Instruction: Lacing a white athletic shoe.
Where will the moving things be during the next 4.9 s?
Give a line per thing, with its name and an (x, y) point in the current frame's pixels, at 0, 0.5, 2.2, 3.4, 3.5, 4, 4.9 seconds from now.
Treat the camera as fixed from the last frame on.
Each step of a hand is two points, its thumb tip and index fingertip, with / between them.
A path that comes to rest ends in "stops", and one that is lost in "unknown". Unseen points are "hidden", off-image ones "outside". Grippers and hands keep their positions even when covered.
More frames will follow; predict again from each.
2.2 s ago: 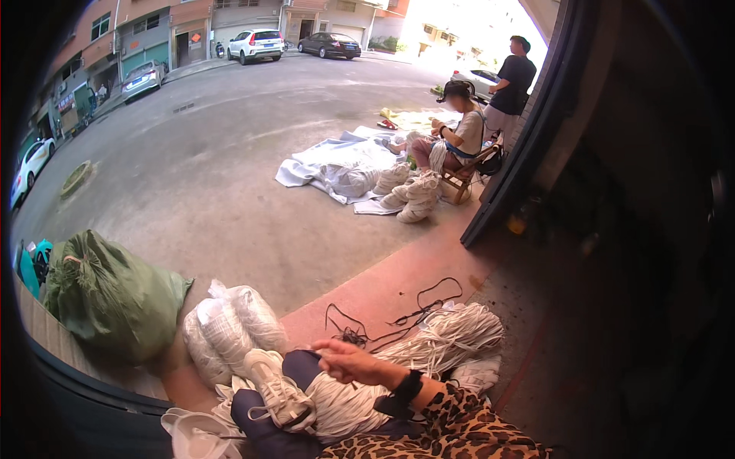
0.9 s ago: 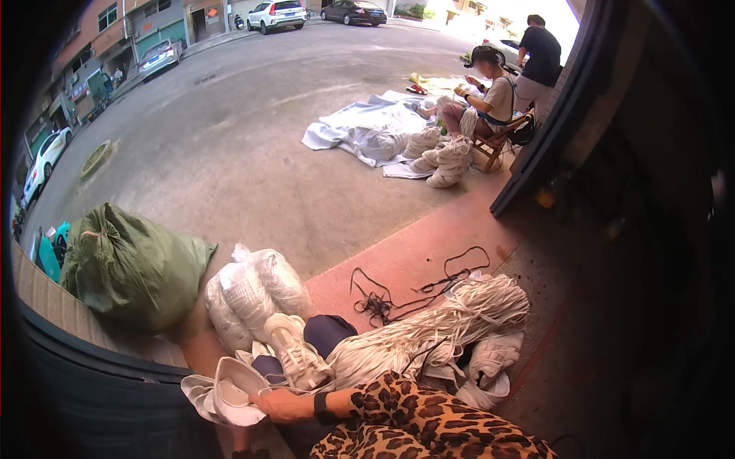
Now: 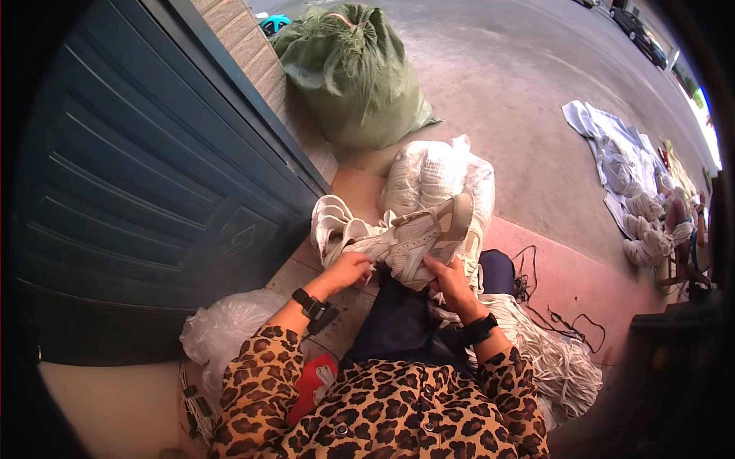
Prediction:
white athletic shoe upper: (423, 238) (424, 240) (397, 287) (446, 280) (450, 279) (457, 279) (461, 262)
stack of white shoe uppers: (342, 233) (338, 225) (364, 273) stops
white shoelace: hidden hidden hidden hidden hidden (559, 348) (480, 294)
left hand: (369, 266)/(374, 263) (363, 238)/(362, 240) (381, 227)/(377, 238) (405, 282)/(407, 284) (411, 283)/(410, 287) (432, 290)/(421, 278) (446, 279)/(432, 261)
right hand: (427, 260)/(422, 255) (423, 257)/(418, 257) (412, 297)/(396, 290) (458, 286)/(439, 282) (461, 288)/(442, 283) (612, 319)/(610, 317) (472, 297)/(478, 298)

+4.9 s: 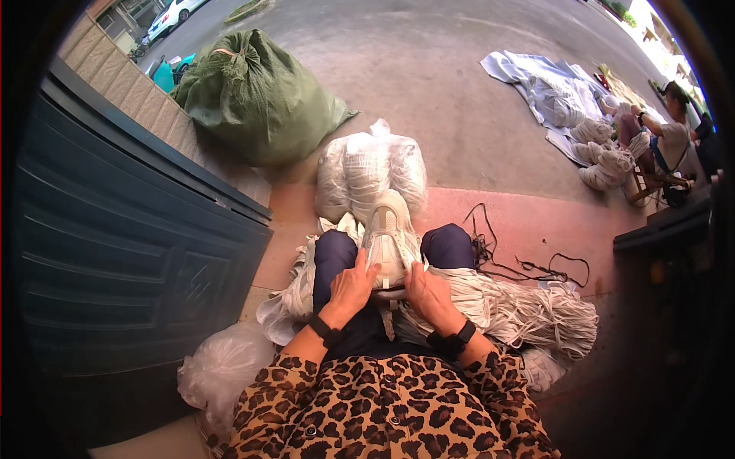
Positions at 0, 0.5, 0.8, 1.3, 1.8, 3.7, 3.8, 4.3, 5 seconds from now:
stack of white shoe uppers: (299, 287) (299, 287) (299, 287) (308, 258) (300, 245) (285, 253) stops
white shoelace: (416, 270) (427, 277) (412, 269) (376, 234) (373, 215) (413, 240) (397, 242) stops
left hand: (376, 265)/(361, 251) (387, 274)/(370, 256) (385, 278)/(371, 263) (319, 279)/(296, 256) (290, 249)/(272, 231) (383, 241)/(380, 235) (387, 249)/(384, 241) (388, 254)/(383, 242) unknown
right hand: (408, 275)/(416, 274) (413, 284)/(422, 281) (415, 258)/(413, 258) (380, 236)/(378, 223) (379, 224)/(383, 223) (422, 236)/(419, 239) (406, 243)/(407, 246) (400, 243)/(404, 244) (398, 243)/(401, 249)

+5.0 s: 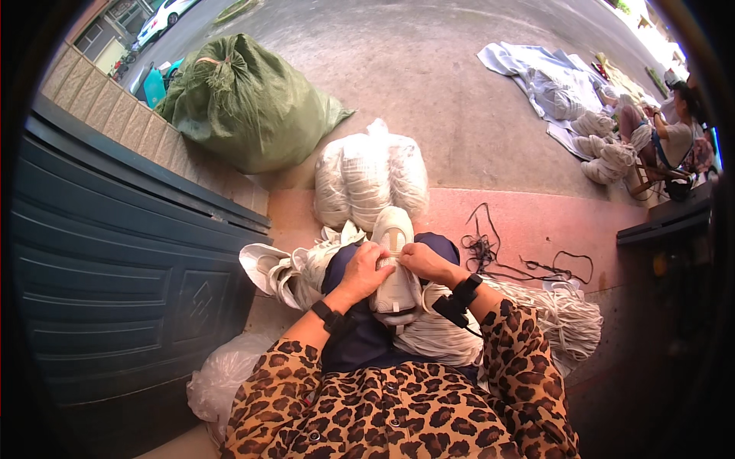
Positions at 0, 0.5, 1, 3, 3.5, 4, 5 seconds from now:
white shoelace: (395, 257) (396, 259) (394, 253) (419, 273) (420, 270) stops
right hand: (403, 257)/(406, 262) (404, 257)/(406, 260) (402, 257)/(402, 254) (579, 306)/(574, 299) (554, 300)/(547, 290) (613, 270)/(606, 262) (692, 296)/(697, 286)

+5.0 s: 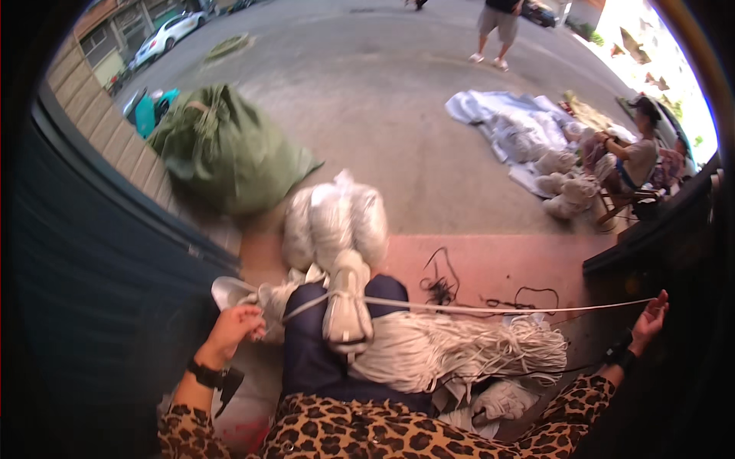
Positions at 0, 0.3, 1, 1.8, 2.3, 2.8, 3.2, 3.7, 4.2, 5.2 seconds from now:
white shoelace: (365, 299) (358, 299) (361, 291) (357, 283) (356, 283) (356, 283) (356, 285) (361, 286) (353, 290) (362, 295)
left hand: (259, 321)/(262, 314) (317, 310)/(320, 311) (355, 291)/(356, 293) (353, 295)/(355, 294) (351, 296)/(350, 294) (352, 296)/(350, 293) (356, 299)/(353, 299) (358, 299)/(358, 300) (348, 303)/(342, 304) (357, 279)/(357, 280)
right hand: (660, 302)/(664, 291) (550, 272)/(548, 265) (375, 307)/(374, 307) (369, 292)/(368, 288) (364, 293)/(363, 291) (359, 298)/(366, 297) (362, 299)/(362, 295) (365, 301)/(368, 297) (361, 308)/(358, 301) (371, 299)/(377, 303)

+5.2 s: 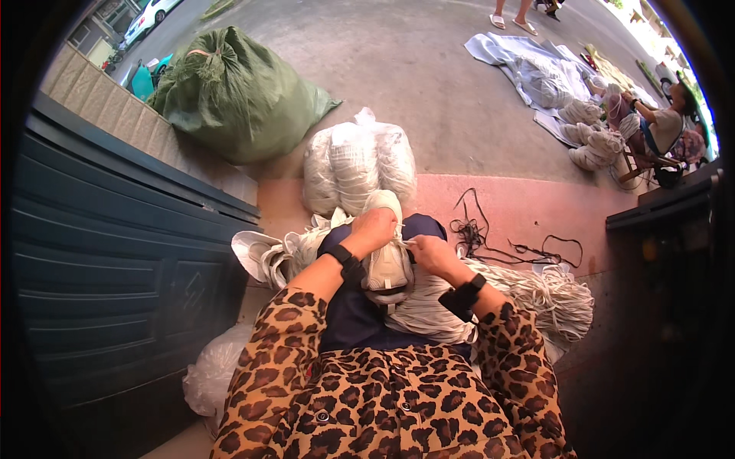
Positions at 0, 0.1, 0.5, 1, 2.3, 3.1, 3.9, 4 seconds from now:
white athletic shoe upper: (386, 252) (385, 251) (387, 250) (383, 249) (384, 234) (395, 248) (385, 238) (385, 238)
white shoelace: (400, 239) (398, 243) (399, 247) (369, 230) (378, 237) (404, 252) (388, 245) (388, 245)
left hand: (394, 221)/(393, 222) (392, 221)/(391, 222) (386, 229)/(383, 230) (364, 237)/(363, 236) (368, 247)/(370, 241) (412, 276)/(415, 270) (392, 259)/(392, 259) (392, 260)/(392, 258)
right hand: (411, 242)/(415, 247) (403, 260)/(414, 268) (455, 293)/(458, 293) (381, 237)/(385, 231) (372, 248)/(373, 248) (425, 254)/(418, 270) (398, 255)/(387, 249) (397, 256)/(386, 250)

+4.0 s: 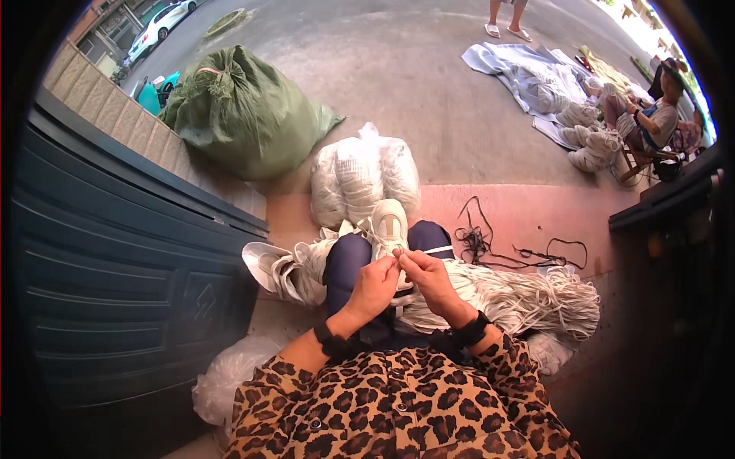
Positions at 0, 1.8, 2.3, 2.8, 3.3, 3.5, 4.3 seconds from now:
white shoelace: (394, 249) (431, 234) (440, 234) (404, 229) (392, 243) stops
left hand: (398, 263)/(398, 262) (384, 237)/(386, 233) (390, 232)/(391, 227) (131, 149)/(125, 167) (305, 217)/(306, 224) (370, 245)/(372, 252) (366, 249)/(364, 250)

